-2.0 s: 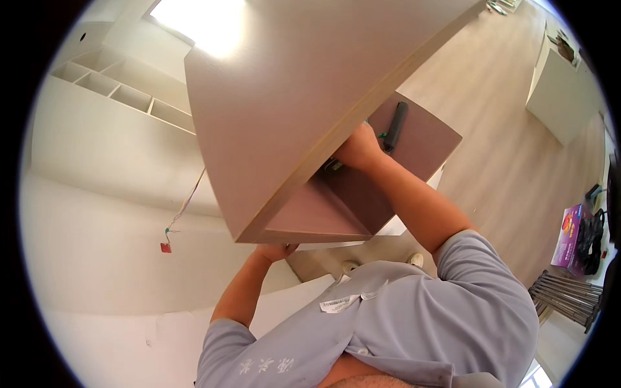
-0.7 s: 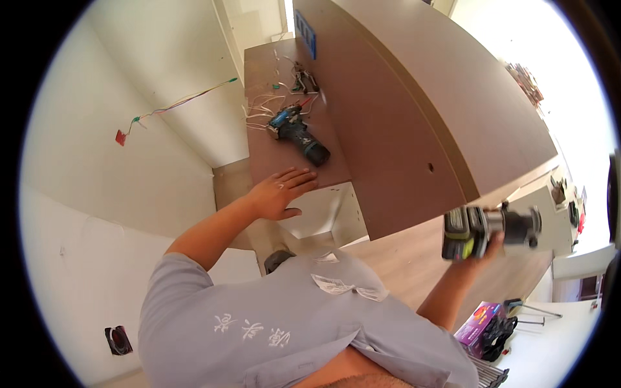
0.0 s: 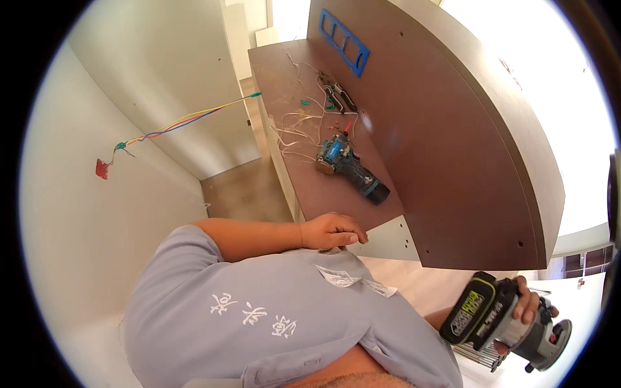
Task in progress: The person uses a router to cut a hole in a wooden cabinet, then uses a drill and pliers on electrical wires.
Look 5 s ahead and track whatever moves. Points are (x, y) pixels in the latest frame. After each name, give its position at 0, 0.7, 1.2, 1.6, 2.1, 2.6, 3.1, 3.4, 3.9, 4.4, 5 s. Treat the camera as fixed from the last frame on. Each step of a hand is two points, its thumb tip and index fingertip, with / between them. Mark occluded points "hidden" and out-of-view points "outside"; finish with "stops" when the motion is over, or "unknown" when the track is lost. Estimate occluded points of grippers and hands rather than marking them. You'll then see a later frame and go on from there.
cordless trim router with black and green battery: (505, 321) (481, 270) (417, 183) (364, 128) (319, 100) (299, 85) (293, 86) (292, 91) (295, 89) (305, 91) (310, 94)
left hand: (354, 242)/(360, 244) (330, 219)/(334, 236) (293, 182)/(313, 187) (296, 138)/(353, 121) (270, 116)/(300, 112) (260, 86)/(299, 92) (258, 92)/(297, 88) (259, 101)/(297, 96) (264, 95)/(292, 94) (297, 79)/(317, 98) (306, 81)/(335, 93)
right hand: (495, 350)/(553, 302) (467, 303)/(536, 247) (411, 172)/(442, 162) (341, 126)/(376, 115) (295, 86)/(353, 97) (290, 72)/(311, 78) (282, 75)/(322, 83) (279, 75)/(320, 79) (287, 80)/(316, 84) (302, 83)/(328, 87) (310, 91)/(336, 93)

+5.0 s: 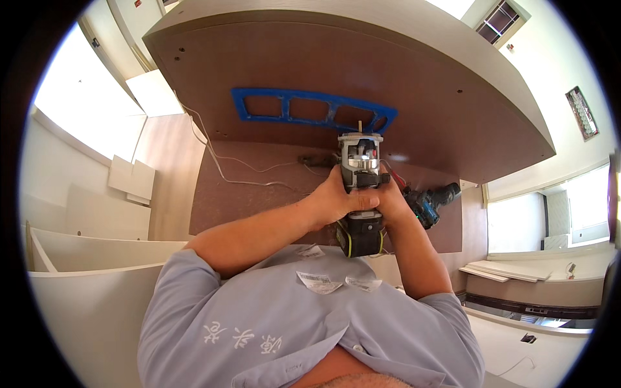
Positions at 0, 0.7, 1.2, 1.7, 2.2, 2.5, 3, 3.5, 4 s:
cordless trim router with black and green battery: (361, 194) (384, 190) (384, 188) (379, 188) (366, 183) (362, 180) (365, 180) (371, 181) (367, 184)
left hand: (381, 199)/(365, 165) (401, 188)/(378, 166) (400, 185)/(378, 168) (394, 180)/(381, 163) (381, 168)/(377, 167) (373, 161)/(370, 167) (378, 160)/(370, 166) (386, 161)/(375, 164) (383, 166)/(380, 163)
right hand: (354, 192)/(358, 163) (380, 189)/(373, 159) (381, 187)/(373, 162) (375, 181)/(368, 163) (363, 169)/(357, 160) (359, 163)/(354, 158) (362, 162)/(354, 156) (368, 163)/(361, 158) (365, 169)/(358, 164)

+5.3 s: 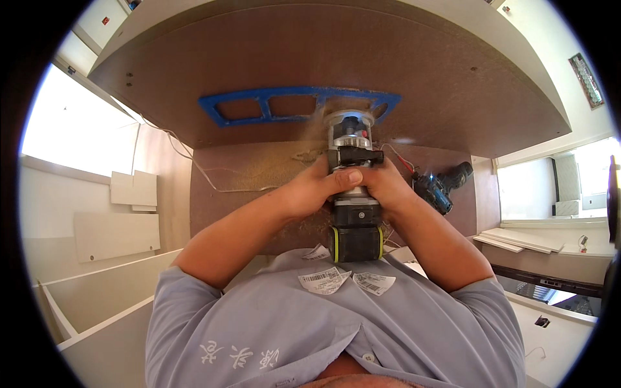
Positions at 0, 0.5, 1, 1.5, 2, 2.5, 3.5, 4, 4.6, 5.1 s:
cordless trim router with black and green battery: (353, 186) (338, 186) (329, 184) (330, 183) (334, 181) (336, 180) (356, 179) (371, 179) (377, 179) (367, 186)
left hand: (359, 172)/(358, 157) (338, 173)/(342, 156) (327, 172)/(335, 159) (328, 169)/(338, 156) (335, 162)/(349, 153) (341, 156)/(349, 149) (370, 157)/(362, 147) (388, 155)/(378, 151) (391, 159)/(377, 155) (386, 170)/(373, 155)
right hand: (343, 171)/(340, 159) (325, 171)/(325, 154) (315, 173)/(316, 155) (315, 169)/(315, 155) (320, 161)/(318, 152) (322, 157)/(321, 147) (347, 154)/(341, 145) (365, 157)/(355, 152) (372, 160)/(365, 153) (364, 170)/(357, 158)

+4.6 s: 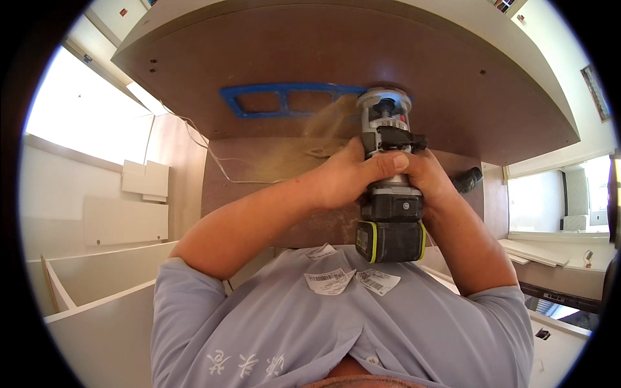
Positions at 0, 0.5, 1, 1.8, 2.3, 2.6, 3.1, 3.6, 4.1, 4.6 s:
cordless trim router with black and green battery: (389, 176) (379, 183) stops
left hand: (404, 154)/(391, 154) (398, 166)/(387, 153) (393, 188)/(382, 153) (384, 217)/(372, 150) (391, 212)/(369, 151) (388, 211)/(364, 154) (390, 211)/(370, 152) (391, 209)/(363, 151) stops
right hand: (386, 156)/(379, 150) (377, 167)/(371, 156) (368, 168)/(367, 156) (364, 168)/(364, 155) (367, 168)/(368, 156) (368, 167)/(368, 156) stops

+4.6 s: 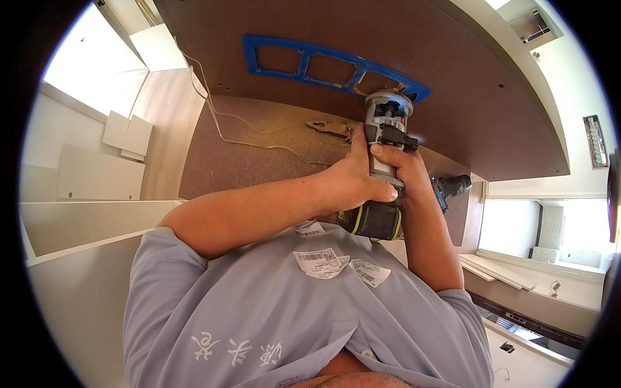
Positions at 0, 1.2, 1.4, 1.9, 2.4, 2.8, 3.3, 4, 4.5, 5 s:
cordless trim router with black and green battery: (381, 166) (376, 171) (379, 196) (405, 237) (404, 248) (404, 250) (409, 248) stops
small square brown wood cutout: hidden (377, 82) (377, 82) (371, 79) (366, 78) (376, 77) (371, 174) stops
left hand: (389, 193)/(368, 133) (382, 205)/(373, 137) (372, 231)/(368, 155) (369, 80)/(375, 103) (361, 97)/(352, 89) (369, 84)/(359, 65) (367, 124)/(360, 112) (379, 128)/(379, 86) (379, 139)/(367, 133) (399, 196)/(381, 190)
right hand: (376, 147)/(375, 137) (366, 161)/(368, 142) (372, 189)/(378, 161) (397, 236)/(420, 207) (401, 247)/(422, 222) (401, 250)/(421, 221) (414, 248)/(414, 226) (411, 244)/(416, 217) (409, 247)/(414, 220) (408, 257)/(422, 224)

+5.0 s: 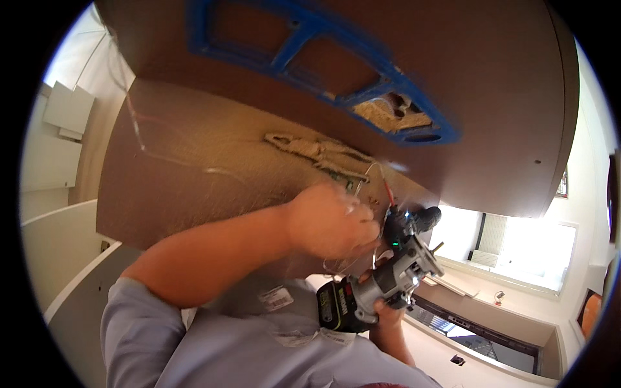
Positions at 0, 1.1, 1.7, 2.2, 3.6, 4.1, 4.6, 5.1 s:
cordless trim router with black and green battery: (378, 288) (366, 298) (356, 300) (353, 298) (539, 261) (572, 149) (559, 136) (560, 136)
left hand: (372, 240)/(353, 233) (359, 209)/(369, 190) (365, 163)/(378, 116) (338, 181)/(346, 159) (362, 271)/(366, 249) (362, 265)/(366, 245) (328, 223)/(330, 203) (298, 219)/(299, 210)
right hand: (375, 303)/(387, 260) (354, 317)/(382, 266) (350, 318)/(368, 278) (346, 316)/(368, 277) (545, 266)/(563, 269) (583, 143)/(588, 145) (573, 133)/(575, 125) (436, 218)/(445, 206)

